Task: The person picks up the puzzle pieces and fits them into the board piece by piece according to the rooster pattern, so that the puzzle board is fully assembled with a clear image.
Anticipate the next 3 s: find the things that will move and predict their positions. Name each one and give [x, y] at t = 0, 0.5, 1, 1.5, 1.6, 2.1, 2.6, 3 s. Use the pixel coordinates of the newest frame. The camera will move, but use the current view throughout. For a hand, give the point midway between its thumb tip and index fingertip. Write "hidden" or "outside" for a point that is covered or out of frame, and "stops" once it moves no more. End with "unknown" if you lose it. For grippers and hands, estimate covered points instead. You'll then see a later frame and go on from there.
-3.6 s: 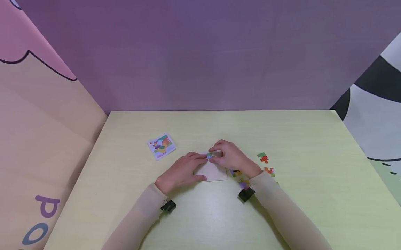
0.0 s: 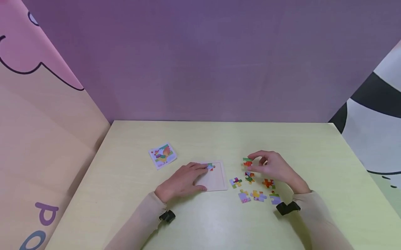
green and red corner puzzle piece: [247, 162] [234, 162] [224, 164] [217, 165] stops
right hand: [253, 163] [241, 163] [230, 165] [224, 166] stops

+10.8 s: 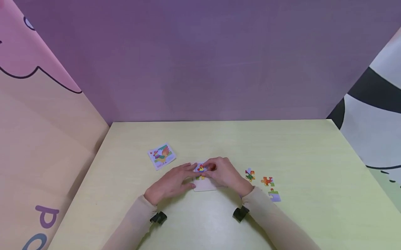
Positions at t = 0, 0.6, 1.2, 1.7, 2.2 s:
right hand: [210, 169] [212, 169] [240, 163] [254, 173] [252, 173]

